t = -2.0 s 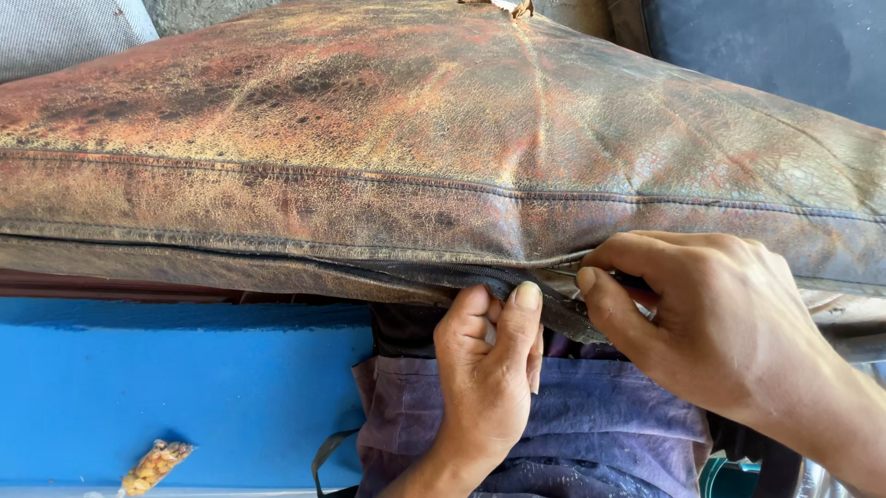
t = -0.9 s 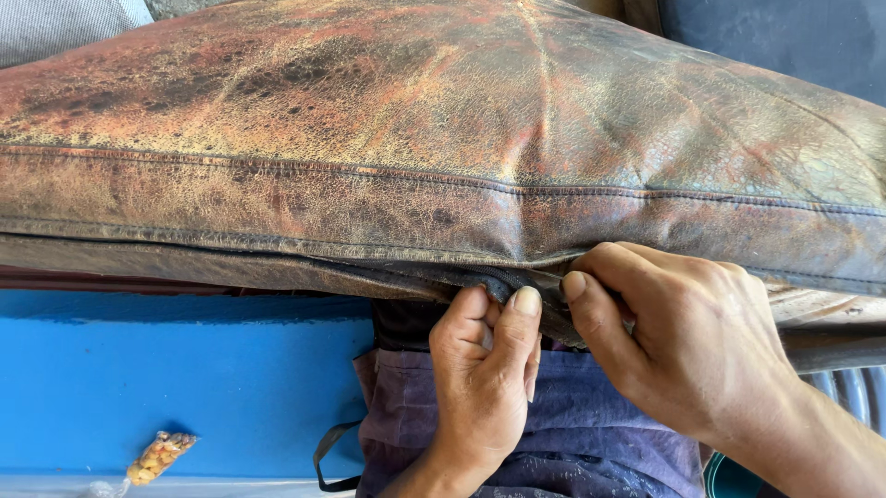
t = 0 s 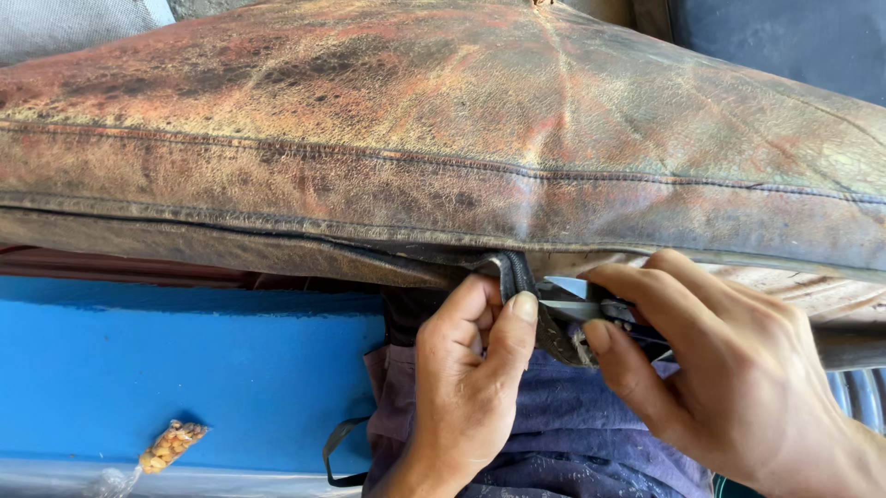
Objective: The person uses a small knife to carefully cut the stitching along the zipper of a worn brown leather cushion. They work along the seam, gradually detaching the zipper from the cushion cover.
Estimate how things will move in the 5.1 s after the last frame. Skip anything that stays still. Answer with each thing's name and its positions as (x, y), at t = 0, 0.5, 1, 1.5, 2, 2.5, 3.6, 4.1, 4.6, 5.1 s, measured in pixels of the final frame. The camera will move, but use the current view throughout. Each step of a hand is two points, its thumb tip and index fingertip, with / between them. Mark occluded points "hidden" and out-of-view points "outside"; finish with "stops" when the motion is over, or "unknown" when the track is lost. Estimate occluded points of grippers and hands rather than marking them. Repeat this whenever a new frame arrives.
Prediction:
worn brown leather cushion: (443, 145) (460, 148) (479, 142) (490, 130) (465, 96) (402, 70) (327, 80) (312, 79) (300, 78) (296, 81)
small dark thread snips: (602, 310) (622, 284) (647, 199) (701, 135) (614, 219) (550, 175) (547, 148) (559, 139) (548, 140) (546, 139)
black zipper strip: (515, 277) (514, 263) (482, 248) (511, 202) (494, 179) (500, 180) (450, 155) (448, 143) (435, 132) (430, 133)
left hand: (529, 298)/(534, 320) (541, 271)/(546, 293) (520, 272)/(483, 313) (534, 221)/(499, 222) (506, 185)/(460, 223) (498, 149)/(471, 193) (432, 110)/(413, 184) (422, 99)/(399, 183) (405, 90)/(399, 174) (397, 87)/(395, 176)
right hand: (593, 329)/(602, 271) (643, 322)/(589, 281) (639, 226)/(638, 170) (646, 143)/(702, 39) (613, 257)/(612, 180) (576, 199)/(562, 152) (556, 164)/(541, 136) (559, 164)/(534, 124) (548, 163)/(523, 124) (550, 155)/(533, 126)

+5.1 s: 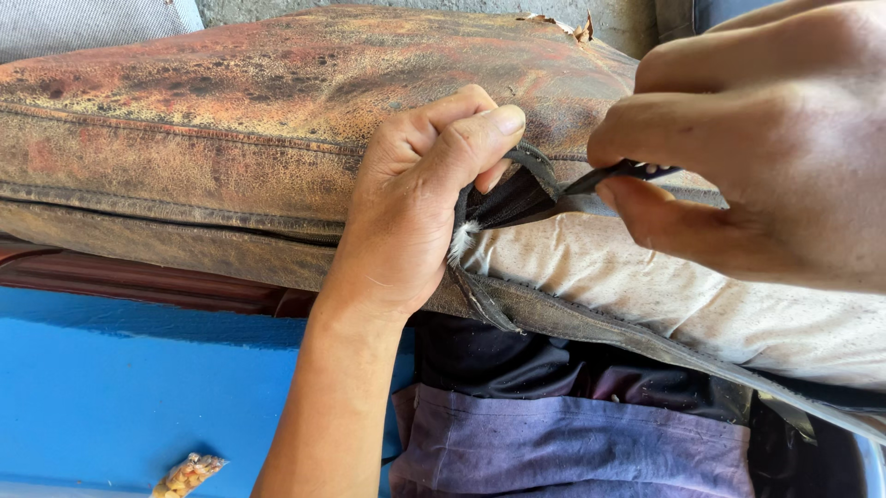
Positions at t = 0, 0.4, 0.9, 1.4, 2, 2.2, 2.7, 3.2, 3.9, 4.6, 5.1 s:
worn brown leather cushion: (401, 100) (392, 100) (339, 133) (335, 136) (325, 139) (320, 144) (304, 151) (292, 156) (272, 157) (262, 167) (241, 176)
small dark thread snips: (620, 170) (617, 169) (625, 152) (603, 186) (613, 164) (583, 187) (597, 169) (563, 199) (565, 201) (521, 214) (526, 194)
black zipper strip: (526, 158) (515, 149) (497, 139) (486, 130) (464, 113) (452, 117) (434, 104) (421, 100) (407, 91) (388, 88) (359, 91)
left hand: (503, 113)/(481, 197) (495, 110)/(471, 189) (473, 98)/(473, 163) (460, 88)/(471, 130) (434, 84)/(460, 118) (423, 79)/(455, 111) (401, 71)/(441, 111) (392, 52)/(393, 133) (373, 54)/(378, 155) (351, 54)/(367, 161) (317, 46)/(343, 157)
right hand: (621, 186)/(609, 157) (611, 184)/(601, 159) (608, 179)/(598, 147) (601, 198)/(596, 168) (591, 186)/(585, 155) (590, 193)/(591, 178) (579, 196)/(571, 163) (570, 203)/(567, 179) (578, 202)/(575, 177) (552, 215)/(599, 219) (560, 204)/(589, 191)

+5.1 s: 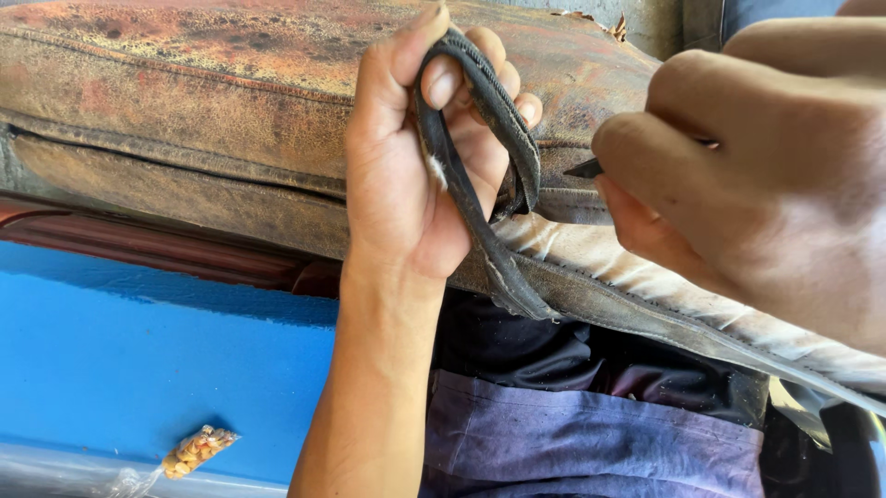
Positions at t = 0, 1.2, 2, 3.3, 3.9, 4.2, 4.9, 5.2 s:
worn brown leather cushion: (325, 118) (556, 142) (583, 133) (617, 89) (621, 86) (617, 89) (604, 89) (606, 109)
small dark thread snips: (587, 169) (683, 199) (761, 208) (723, 126) (718, 122) (695, 120) (674, 165) (708, 169)
black zipper strip: (454, 44) (695, 291) (700, 294) (642, 124) (638, 112) (626, 95) (640, 107) (629, 154)
left hand: outside/(424, 110) (661, 249)/(567, 277) (584, 218)/(551, 212) (603, 80)/(569, 129) (590, 79)/(561, 128) (577, 63)/(542, 118) (566, 66)/(534, 119) (567, 107)/(535, 155)
right hand: (619, 182)/(653, 168) (654, 233)/(694, 203) (677, 250)/(725, 161) (690, 180)/(740, 163) (664, 159)/(748, 157) (689, 159)/(721, 161) (688, 147)/(676, 128) (697, 146)/(709, 149)

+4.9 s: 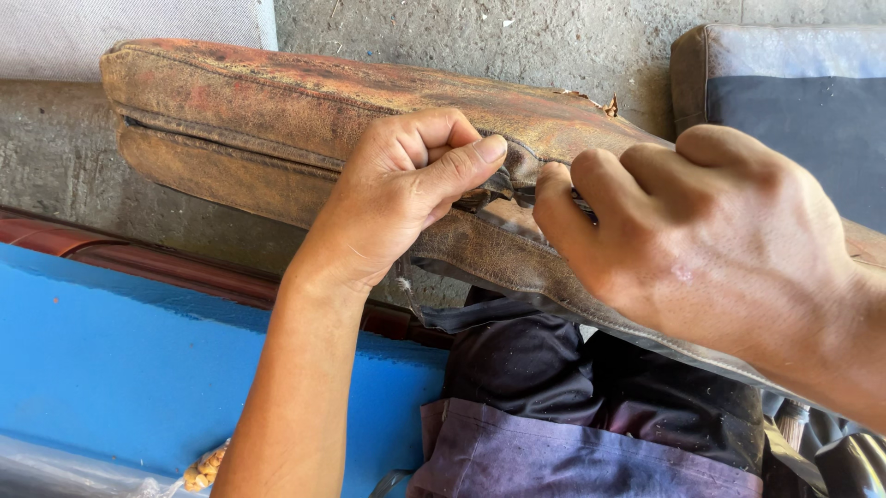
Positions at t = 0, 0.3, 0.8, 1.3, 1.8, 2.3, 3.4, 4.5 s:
worn brown leather cushion: (526, 159) (528, 173) (495, 204) (515, 214) (531, 212) (555, 216) (513, 185) (516, 207)
small dark thread snips: (584, 208) (605, 210) (613, 229) (591, 313) (611, 317) (592, 315) (610, 336) (626, 353)
black zipper strip: (496, 183) (489, 206) (500, 301) (542, 318) (628, 412) (628, 412) (628, 412) (567, 285)
left hand: (496, 147)/(480, 182) (500, 173)/(483, 206) (507, 332)/(496, 343) (564, 391)/(545, 358) (494, 333)/(475, 306) (460, 272)/(461, 242) (461, 269)/(453, 249) (569, 311)/(584, 283)
right hand: (592, 195)/(581, 182) (595, 194)/(603, 196) (592, 253)/(598, 218) (562, 337)/(577, 326) (576, 329)/(595, 313) (585, 337)/(601, 297) (609, 340)/(610, 300) (618, 371)/(611, 318)

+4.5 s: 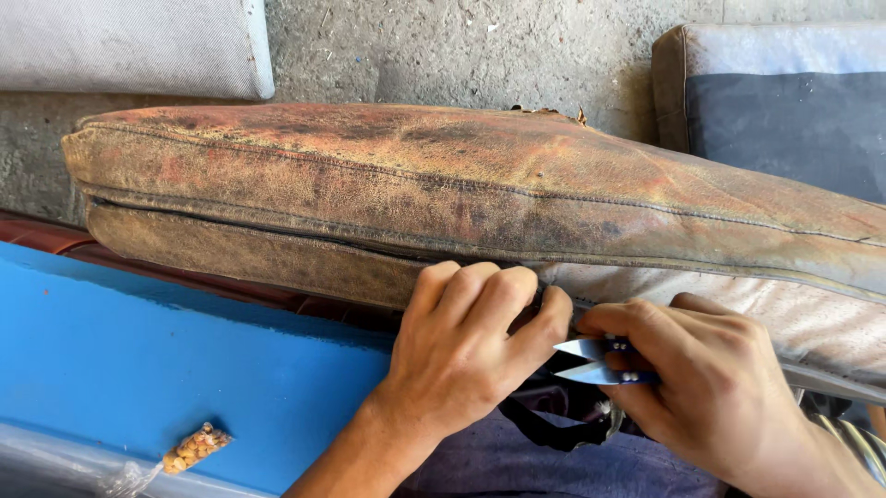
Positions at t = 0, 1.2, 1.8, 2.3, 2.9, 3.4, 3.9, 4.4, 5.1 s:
worn brown leather cushion: (491, 208) (484, 202) (462, 209) stops
small dark thread snips: (609, 361) (500, 257) (596, 282) (639, 331) (599, 298) (550, 291) (538, 292) (534, 295) (541, 303)
black zipper strip: (533, 307) (481, 297) (532, 302) (513, 302) (509, 302) (507, 312) (505, 313) (500, 318) (493, 335)
left hand: (546, 321)/(561, 292) (493, 309)/(491, 318) (560, 345)/(539, 348) (532, 341)/(515, 347) (526, 346)/(516, 344) (520, 351)/(504, 358) (520, 356)/(501, 362) (512, 364)/(499, 356) (496, 379)/(482, 374)
right hand: (601, 379)/(593, 325) (523, 273)/(523, 247) (586, 302)/(587, 265) (625, 343)/(611, 315) (559, 303)/(586, 299) (561, 306)/(585, 308) (552, 304)/(570, 301) (555, 308)/(576, 303) (558, 317)/(583, 322)

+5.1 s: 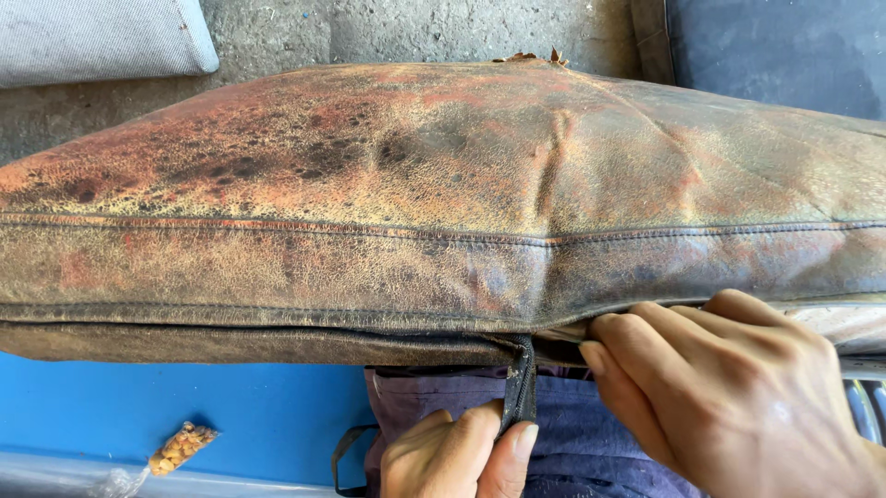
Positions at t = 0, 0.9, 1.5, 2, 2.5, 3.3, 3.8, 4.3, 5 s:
worn brown leather cushion: (464, 221) (448, 220) (445, 225) (460, 220) (458, 226) (449, 221) (437, 222) (438, 220) (444, 218)
small dark thread snips: (568, 333) (554, 337) (562, 341) (631, 325) (612, 332) (598, 332) (586, 333) (587, 338) (586, 325)
left hand: (525, 423)/(507, 416) (530, 417)/(521, 415) (532, 418)/(531, 394) (530, 415)/(527, 401) (539, 421)/(527, 406) (530, 438)/(515, 430) (533, 441)/(516, 426) (544, 447)/(528, 429) (542, 457)/(523, 447)
right hand: (591, 351)/(620, 353) (603, 428)/(586, 312) (588, 369)/(581, 312) (632, 356)/(561, 300) (612, 339)/(566, 308) (610, 339)/(552, 313) (593, 345)/(548, 311) (584, 339)/(543, 306) (593, 336)/(545, 304)

